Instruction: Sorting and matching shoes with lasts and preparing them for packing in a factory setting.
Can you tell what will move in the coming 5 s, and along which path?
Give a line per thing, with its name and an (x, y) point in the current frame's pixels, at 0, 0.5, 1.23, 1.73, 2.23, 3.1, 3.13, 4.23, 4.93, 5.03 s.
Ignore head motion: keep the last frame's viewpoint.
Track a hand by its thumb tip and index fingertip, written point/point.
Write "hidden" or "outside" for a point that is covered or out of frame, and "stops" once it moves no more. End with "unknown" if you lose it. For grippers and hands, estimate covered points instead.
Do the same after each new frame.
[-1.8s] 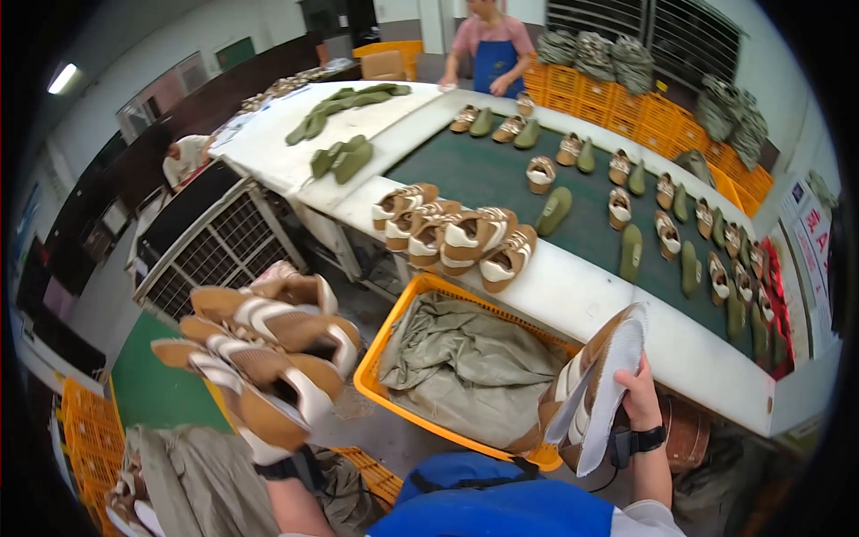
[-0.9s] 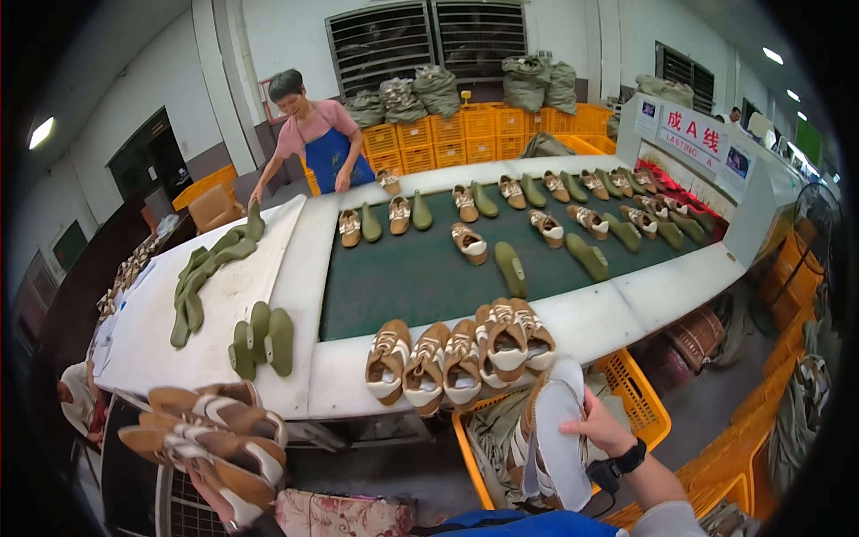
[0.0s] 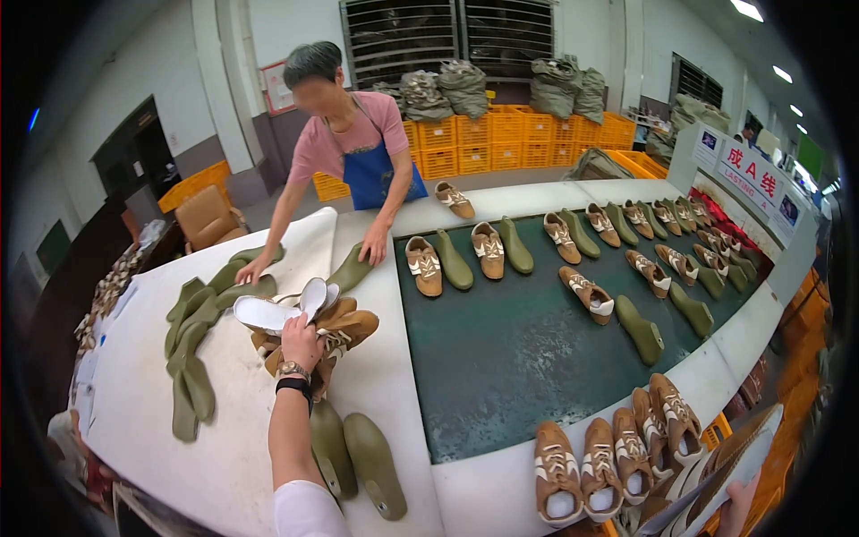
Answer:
bunch of brown sneaker uppers: (311, 336) (325, 335) (419, 203) stops
brown and white sneaker upper: (725, 477) (664, 462) (502, 481) (427, 468) (469, 478) (442, 474) (440, 475) hidden (380, 363) (404, 352)
brown and white sneaker upper: (685, 494) (599, 478) (441, 467) (464, 479) hidden hidden hidden (445, 460) stops
green shoe last: (374, 465) (374, 465) (374, 465) (374, 465) (374, 465) (374, 465) (374, 465) (374, 440) (570, 340) (569, 333)
left hand: (321, 340)/(312, 332) (339, 346)/(328, 313) (456, 491)/(449, 461) (409, 498)/(405, 479) (436, 502)/(429, 478) (407, 484)/(387, 446) (400, 482)/(382, 445) (309, 449)/(290, 417) (330, 430)/(304, 398) (352, 413)/(330, 381)
right hand: (731, 482)/(753, 448) (652, 462)/(682, 417) (504, 462)/(492, 448) (461, 491)/(473, 454) (479, 470)/(486, 437) (434, 520)/(437, 503) (430, 519)/(431, 502) (391, 449)/(393, 442) (572, 363)/(569, 356) (577, 360)/(572, 354)

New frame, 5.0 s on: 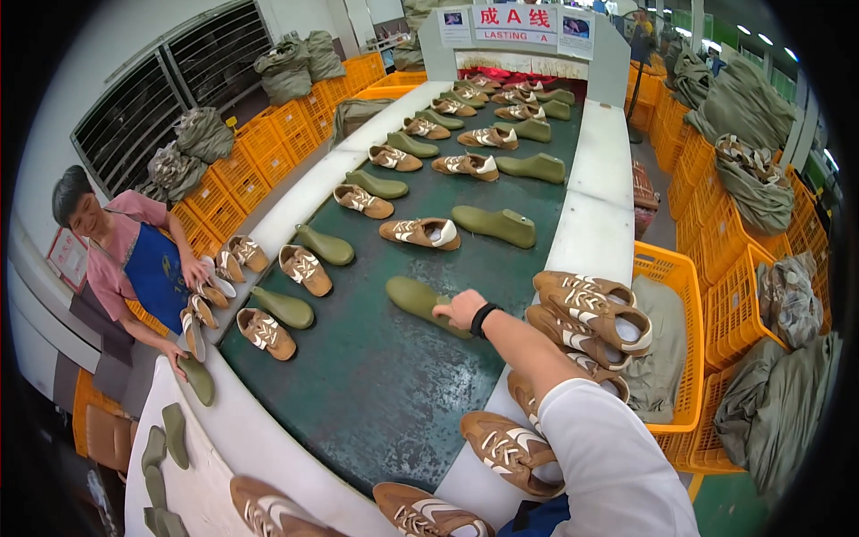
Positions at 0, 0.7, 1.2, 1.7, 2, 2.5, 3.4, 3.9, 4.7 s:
brown and white sneaker upper: (275, 513) (374, 301) (391, 313) stops
brown and white sneaker upper: (513, 454) (513, 454) (513, 454) (513, 454) (513, 454) (513, 454) (503, 469) (482, 500) (465, 518)
green shoe last: (425, 303) (449, 293) (476, 305) stops
green shoe last: outside outside outside outside outside (389, 396) (433, 380) stops
left hand: outside (375, 341)/(359, 335) outside outside outside outside outside/(442, 534) (468, 523)/(457, 515) outside
right hand: (455, 320)/(445, 318) (485, 317)/(472, 313) (404, 418)/(392, 415) outside outside (419, 403)/(403, 397) (514, 486)/(494, 474) (501, 507)/(482, 507) (492, 512)/(482, 508)

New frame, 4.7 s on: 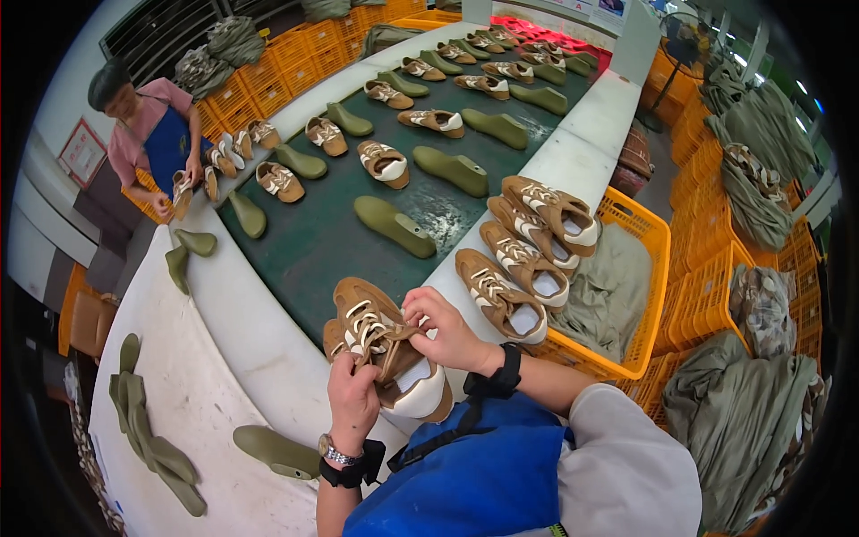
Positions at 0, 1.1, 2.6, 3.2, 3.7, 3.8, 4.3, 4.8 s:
brown and white sneaker upper: (336, 342) (336, 342) (352, 320) (318, 421) (306, 420) (307, 417) (319, 391) (296, 285)
brown and white sneaker upper: (389, 346) (350, 209) stops
green shoe last: (279, 452) (278, 451) (334, 274) stops
left hand: (369, 373)/(378, 364) (295, 465)/(270, 466) (364, 349)/(334, 322) (323, 439)/(306, 430) (296, 450)/(278, 434) (298, 449)/(294, 432) (313, 413)/(309, 403) (327, 461)/(312, 451)
right hand: (413, 338)/(404, 323) (357, 311)/(347, 308) (414, 383)/(406, 370) (350, 417)/(328, 410) (345, 422)/(319, 418) (344, 424)/(318, 414) (365, 438)/(349, 418) (312, 310)/(306, 298)

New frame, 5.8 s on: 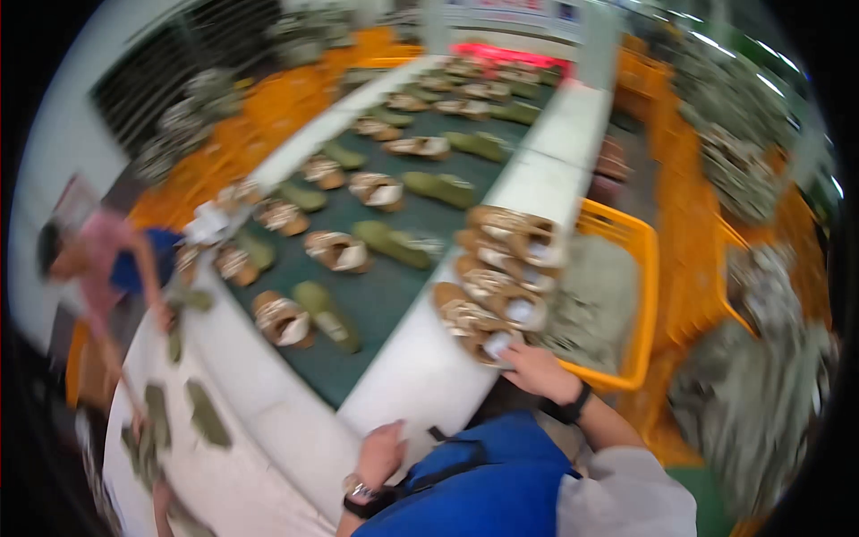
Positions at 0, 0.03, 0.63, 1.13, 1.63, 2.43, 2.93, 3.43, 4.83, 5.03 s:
brown and white sneaker upper: (475, 324) (475, 324) (475, 324) (475, 324) (475, 324) (475, 324) (475, 324) (475, 324) (416, 360) (408, 357)
green shoe last: (208, 412) (208, 412) (208, 412) (208, 412) (213, 408) (283, 427) (324, 422) (324, 420) (311, 416) (311, 416)
green shoe last: hidden hidden (217, 505) (217, 505) (217, 505) (275, 475) (315, 453) stops
green shoe last: hidden hidden (199, 520) (192, 510) (200, 501) (265, 495) (307, 479) stops
pair of green shoe lasts: hidden hidden (137, 486) (137, 486) (137, 486) (137, 486) (265, 519) (288, 497) (280, 487) (280, 487)
left hand: (398, 445)/(393, 426) (406, 441)/(402, 421) (391, 483)/(374, 472) (240, 515)/(215, 508) (238, 504)/(220, 503) (322, 508)/(293, 505) (271, 520)/(237, 510) (292, 506)/(276, 504) (390, 371)/(383, 376) (383, 370)/(377, 370)
right hand: (499, 373)/(490, 355) (500, 376)/(490, 358) (459, 422)/(443, 423) (363, 454)/(350, 452) (205, 441)/(204, 429) (326, 445)/(321, 443) (378, 451)/(349, 429) (370, 445)/(355, 416) (441, 416)/(431, 403) (420, 381)/(401, 357)

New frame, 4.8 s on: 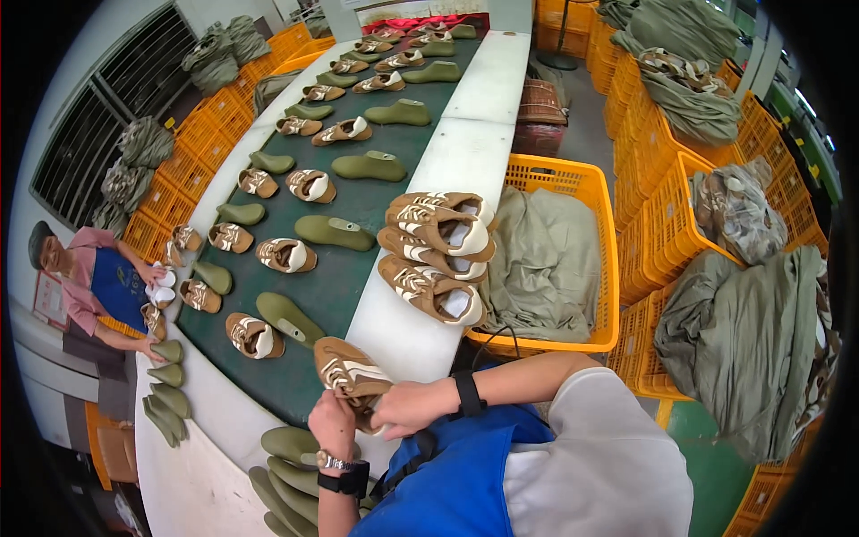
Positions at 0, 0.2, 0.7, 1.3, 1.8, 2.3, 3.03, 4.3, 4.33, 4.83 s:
brown and white sneaker upper: (354, 383) (333, 389) (290, 405) (330, 380) (350, 392) stops
brown and white sneaker upper: (429, 289) (429, 289) (429, 289) (429, 289) (415, 294) (310, 386) (285, 413) (375, 333) stops
brown and white sneaker upper: (440, 223) (440, 223) (440, 223) (440, 223) (440, 223) (440, 223) (440, 223) (422, 238) (422, 238) (362, 290)
left hand: (339, 393)/(335, 400) (324, 400)/(320, 400) (315, 434)/(297, 427) (338, 429)/(318, 408) (349, 431)/(340, 415) (321, 403)/(312, 398) (315, 432)/(314, 416) (346, 434)/(340, 417) (346, 434)/(339, 416) (351, 423)/(342, 405)
right hand: (391, 433)/(378, 421) (355, 407)/(329, 389) (352, 404)/(324, 402) (374, 367)/(353, 359) (448, 332)/(449, 328) (351, 437)/(347, 422) (319, 418)/(309, 411) (449, 247)/(444, 216) (452, 243)/(446, 215) (435, 296)/(424, 274)

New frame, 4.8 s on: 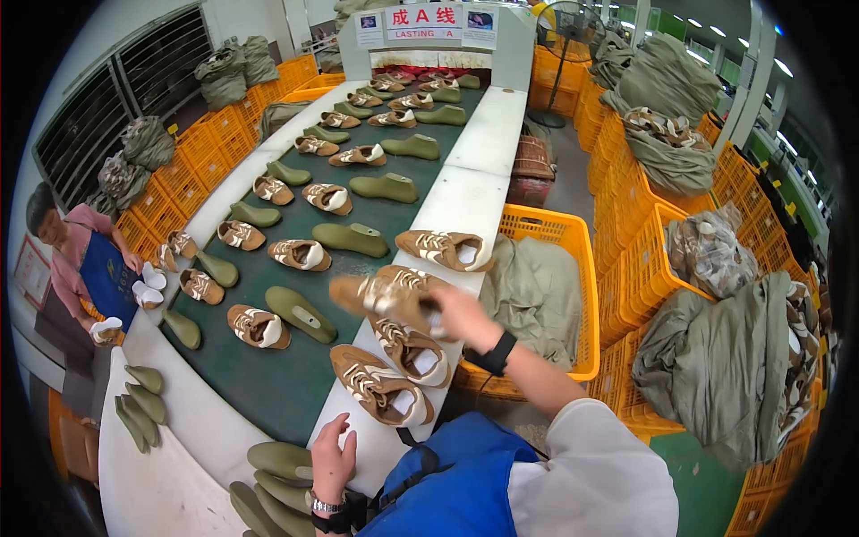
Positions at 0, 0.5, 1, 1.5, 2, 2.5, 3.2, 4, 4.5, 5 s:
brown and white sneaker upper: (387, 301) (371, 354) stops
brown and white sneaker upper: (409, 279) (427, 292) (312, 350) (318, 377) (312, 395) (316, 393) (415, 304) stops
brown and white sneaker upper: (443, 248) (443, 248) (443, 248) (443, 248) (443, 248) (443, 248) (443, 248) (288, 336) (314, 396) (325, 419)
left hand: (354, 435)/(347, 416) (387, 433)/(379, 406) (335, 384)/(306, 360) (320, 414)/(306, 390) (329, 431)/(335, 435) (302, 427)/(271, 413) (348, 438)/(337, 423) (333, 398)/(292, 383) (309, 438)/(295, 424) (330, 453)/(300, 432)
right hand: (440, 320)/(431, 300) (453, 323)/(454, 314) (379, 425)/(377, 410) (352, 378)/(342, 363) (353, 378)/(339, 365) (352, 412)/(324, 411) (437, 298)/(417, 291) (372, 391)/(371, 379) (332, 421)/(319, 413) (337, 446)/(326, 440)

